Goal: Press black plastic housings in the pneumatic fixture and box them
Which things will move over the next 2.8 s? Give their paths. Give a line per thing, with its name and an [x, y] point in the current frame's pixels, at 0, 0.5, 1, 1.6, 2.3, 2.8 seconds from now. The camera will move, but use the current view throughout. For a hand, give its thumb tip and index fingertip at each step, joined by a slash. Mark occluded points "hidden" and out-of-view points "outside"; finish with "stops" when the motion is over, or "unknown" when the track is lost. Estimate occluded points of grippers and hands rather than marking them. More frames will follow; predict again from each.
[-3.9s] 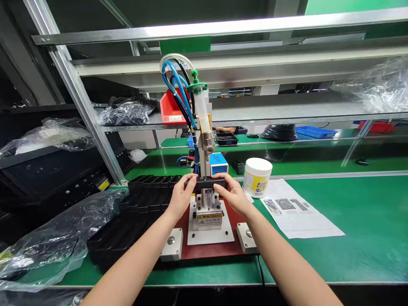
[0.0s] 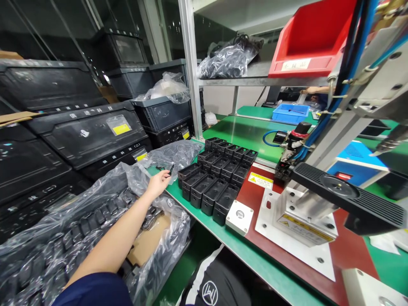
black ribbed plastic housing: [341, 191] [341, 191] [341, 191] [341, 191] [344, 201] [325, 191]
small thin ring: [171, 171] [160, 174] [229, 176] [322, 183] stops
left hand: [169, 178]/[170, 173] [163, 174]/[163, 174] [232, 189]/[236, 188] [345, 200]/[348, 201] [338, 227]/[377, 203] [237, 232]/[249, 224]

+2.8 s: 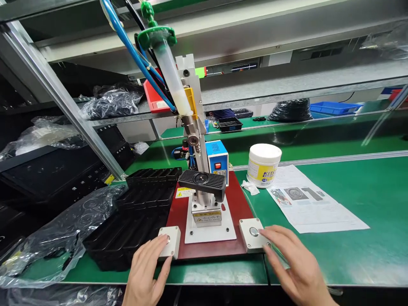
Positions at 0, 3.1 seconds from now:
right hand: [271, 249]/[263, 234] [285, 222]/[291, 235]

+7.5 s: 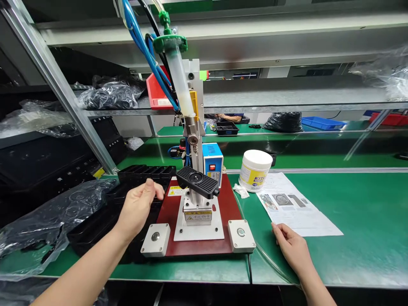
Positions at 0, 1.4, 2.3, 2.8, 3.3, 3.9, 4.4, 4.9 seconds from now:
black hollow plastic shell: hidden hidden hidden outside outside [171, 241] [190, 176] [194, 175]
left hand: [152, 181]/[159, 198] [178, 179]/[182, 164] unknown
right hand: [272, 226]/[277, 240] [272, 224]/[276, 238] outside unknown

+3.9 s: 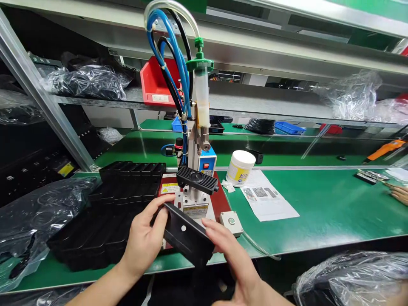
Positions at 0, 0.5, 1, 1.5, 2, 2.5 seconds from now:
black hollow plastic shell: [187, 234] [197, 177] [198, 174] [195, 174] [197, 174] [201, 174]
left hand: [172, 210]/[179, 202] [180, 157]/[189, 162] [188, 157]/[193, 164] [187, 163]/[195, 165] [185, 161]/[193, 161] [178, 162]/[187, 164]
right hand: [209, 296]/[206, 231] [199, 187]/[200, 172] [202, 176]/[198, 173] [208, 177]/[199, 171] [208, 182]/[206, 167] [212, 182]/[211, 171]

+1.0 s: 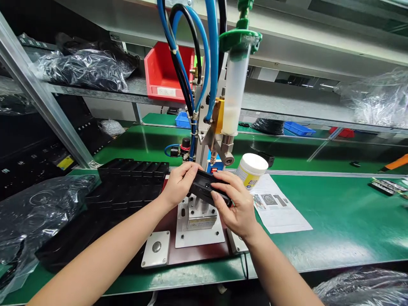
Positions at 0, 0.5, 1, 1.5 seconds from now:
left hand: [198, 166]/[203, 173] [196, 171]/[205, 173] [193, 168]/[202, 167] [187, 172]/[197, 173]
right hand: [216, 192]/[211, 187] [221, 191]/[212, 185] [222, 198]/[221, 181] [231, 205]/[230, 190]

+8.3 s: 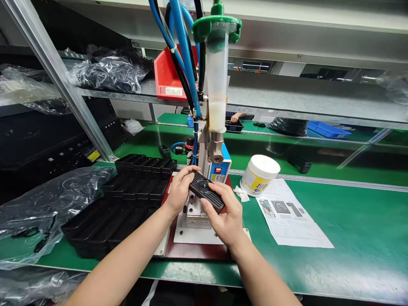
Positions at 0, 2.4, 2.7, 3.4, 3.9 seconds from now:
black ribbed plastic housing: [205, 190] [204, 187] [204, 187] [214, 189] [204, 188]
small thin ring: hidden [66, 204] [177, 191] [194, 188] [204, 186]
left hand: [193, 173]/[199, 170] [79, 207]/[73, 212] [183, 201]/[179, 182] [210, 206]/[218, 185] [181, 231]/[191, 221]

